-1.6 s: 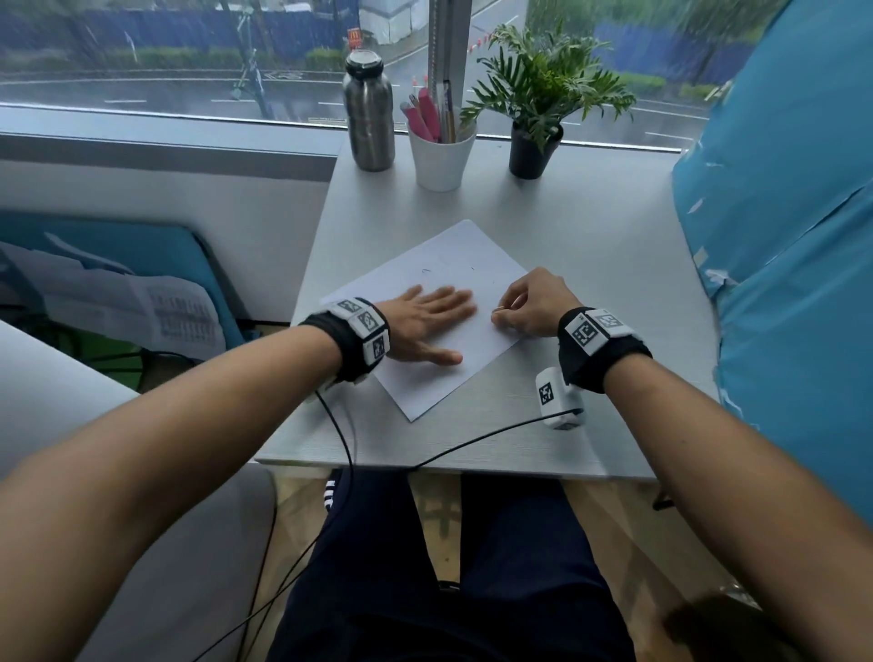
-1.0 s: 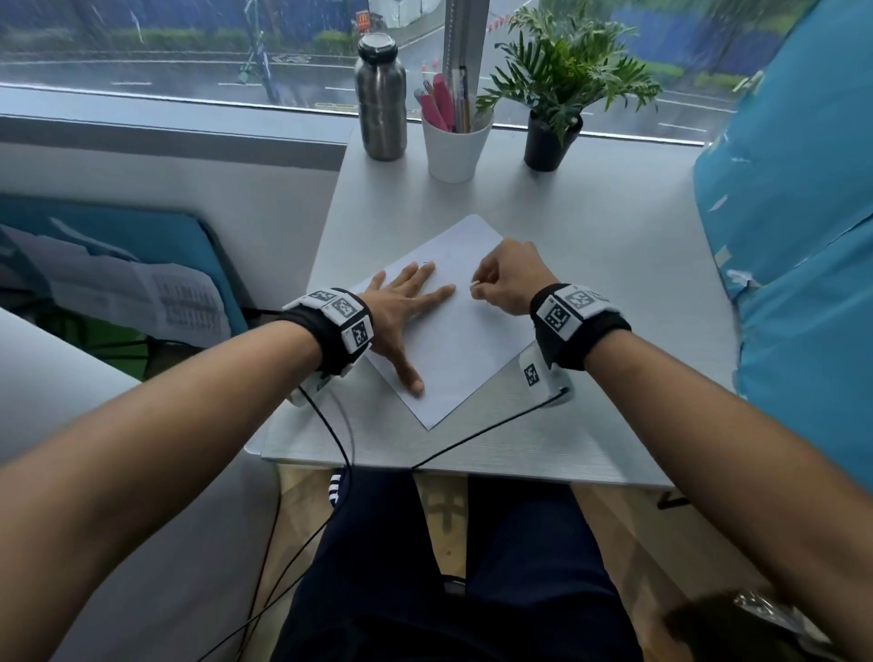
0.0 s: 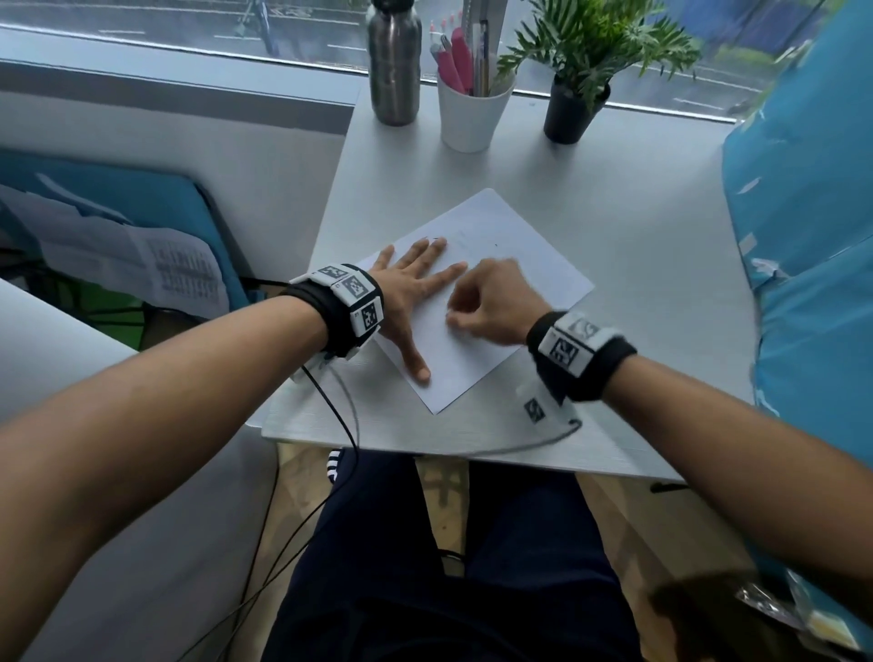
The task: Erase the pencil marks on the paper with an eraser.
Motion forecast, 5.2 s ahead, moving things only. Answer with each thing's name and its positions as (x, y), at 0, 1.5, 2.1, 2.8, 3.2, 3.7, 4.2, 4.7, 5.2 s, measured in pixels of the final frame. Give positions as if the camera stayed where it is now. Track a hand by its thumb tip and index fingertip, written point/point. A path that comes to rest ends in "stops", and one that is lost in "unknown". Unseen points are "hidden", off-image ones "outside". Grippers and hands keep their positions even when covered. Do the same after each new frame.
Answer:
white sheet of paper: (461, 296) (461, 296) (461, 296) (453, 283) (441, 277) stops
small white eraser: (449, 318) (431, 337) (455, 296) (479, 312) (454, 323) (449, 357) (462, 320) (450, 363) (475, 319)
left hand: (424, 381)/(460, 258) (426, 387)/(461, 256) (423, 388)/(460, 258) (453, 373)/(456, 279) (459, 390)/(448, 272) (460, 389)/(448, 273) (460, 395)/(462, 287) stops
right hand: (457, 318)/(460, 316) (437, 341)/(440, 341) (456, 301)/(459, 299) (480, 316)/(481, 314) (458, 326)/(457, 322) (453, 355)/(451, 352) (466, 324)/(464, 319) (459, 365)/(457, 359) (477, 324)/(477, 320)

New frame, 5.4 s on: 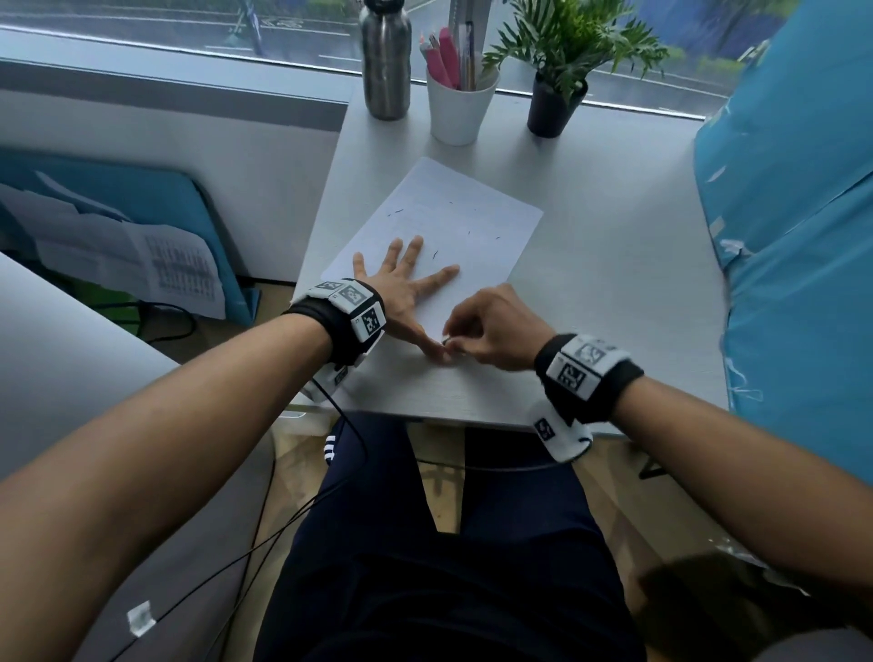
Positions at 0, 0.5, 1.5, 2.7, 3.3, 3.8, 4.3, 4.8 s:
white sheet of paper: (432, 254) (432, 254) (446, 262) (459, 276) stops
small white eraser: (446, 341) (481, 269) (494, 283) (485, 302) (480, 315) (479, 309) stops
left hand: (451, 362)/(455, 264) (434, 327)/(406, 251) (446, 311)/(452, 258) (451, 359)/(468, 266) (454, 361)/(468, 265) stops
right hand: (455, 344)/(451, 341) (482, 276)/(482, 273) (495, 287)/(491, 279) (489, 305)/(489, 302) (481, 322)/(480, 318) (478, 315)/(479, 313) (477, 311)/(478, 308) (475, 310)/(478, 305)

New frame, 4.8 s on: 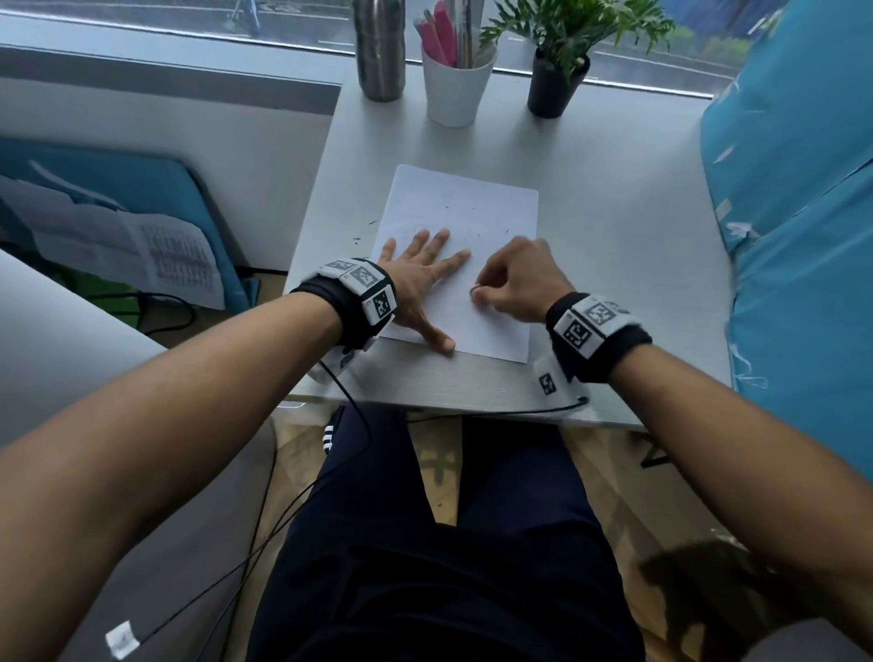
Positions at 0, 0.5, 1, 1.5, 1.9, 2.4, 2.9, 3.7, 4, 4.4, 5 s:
small white eraser: (475, 289) (467, 282) (465, 284) (455, 296) (458, 307) (469, 322) (469, 259) (455, 241) (447, 308) (450, 238) (452, 307)
left hand: (449, 355)/(463, 249) (450, 356)/(464, 250) (446, 357)/(465, 253) (443, 358)/(465, 254) (444, 358)/(464, 252) (443, 359)/(464, 253) (445, 356)/(453, 242) (443, 358)/(443, 232) stops
right hand: (472, 296)/(474, 292) (467, 288)/(470, 284) (466, 291)/(468, 289) (465, 299)/(466, 300) (462, 310)/(464, 309) (472, 324)/(476, 324) (467, 263)/(470, 261) (458, 244)/(458, 241) (455, 308)/(452, 306) (458, 240)/(458, 241) (461, 313)/(459, 308)

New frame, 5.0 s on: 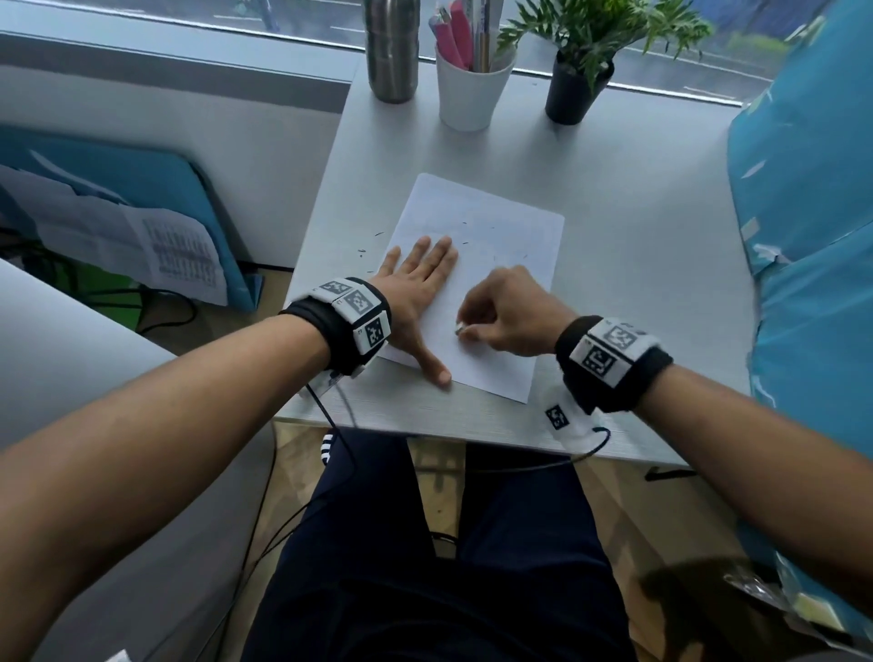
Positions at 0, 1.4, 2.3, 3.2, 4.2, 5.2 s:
small white eraser: (460, 329) (525, 274) (526, 276) (487, 255) (469, 312) (472, 338)
left hand: (449, 385)/(451, 247) (484, 374)/(514, 315) (512, 323)/(515, 246) (437, 373)/(454, 251) stops
right hand: (470, 335)/(468, 330) (529, 280)/(527, 277) (529, 282)/(527, 277) (488, 264)/(492, 258) (470, 319)/(470, 314) (474, 342)/(477, 339)

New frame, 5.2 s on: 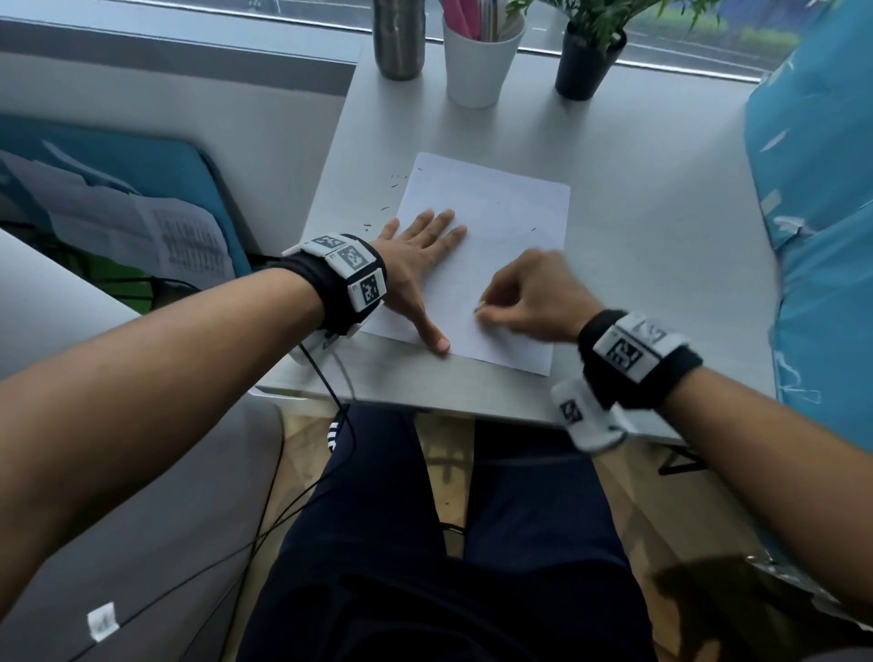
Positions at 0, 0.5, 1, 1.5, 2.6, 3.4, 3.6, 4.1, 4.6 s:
small white eraser: (480, 310) (448, 326) (453, 310) (464, 281) (461, 280) (462, 269) (436, 301) (439, 294) (463, 258)
right hand: (482, 313)/(485, 311) (458, 332)/(458, 328) (456, 312)/(456, 311) (465, 286)/(467, 283) (461, 283)/(466, 280) (462, 268)/(469, 267) (445, 301)/(456, 303) (448, 298)/(457, 300) (464, 259)/(471, 261)

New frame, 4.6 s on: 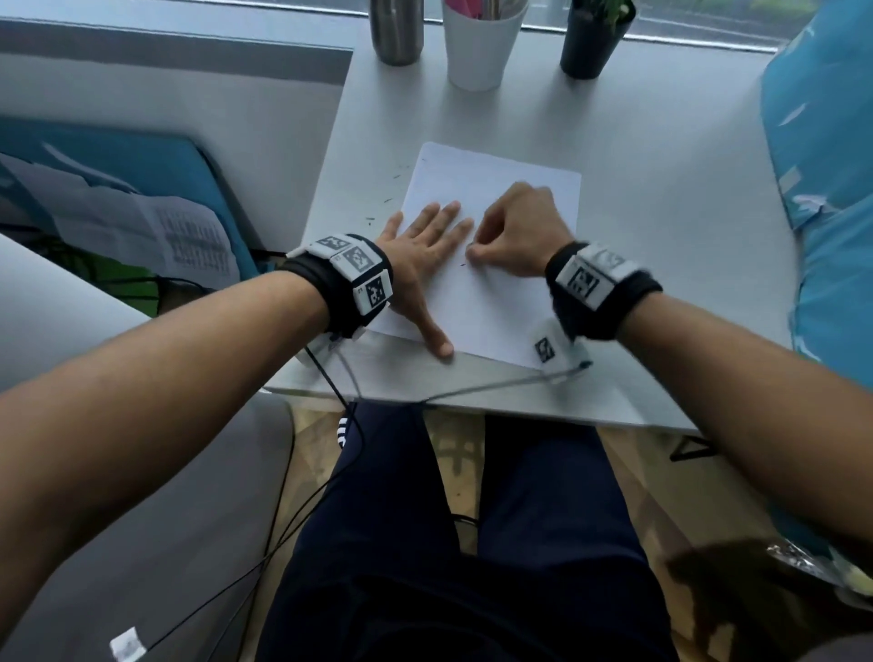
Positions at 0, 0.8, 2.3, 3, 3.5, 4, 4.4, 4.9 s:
small white eraser: (469, 250) (461, 262) (510, 248) (461, 247) (456, 255) (479, 217) (455, 259) (473, 230)
left hand: (450, 357)/(466, 217) (449, 357)/(468, 215) (461, 311)/(478, 238) (437, 311)/(459, 198) stops
right hand: (471, 251)/(478, 252) (465, 261)/(476, 266) (511, 249)/(518, 247) (466, 245)/(468, 243) (461, 252)/(461, 250) (482, 222)/(482, 220) (462, 262)/(463, 259) (475, 233)/(476, 232)

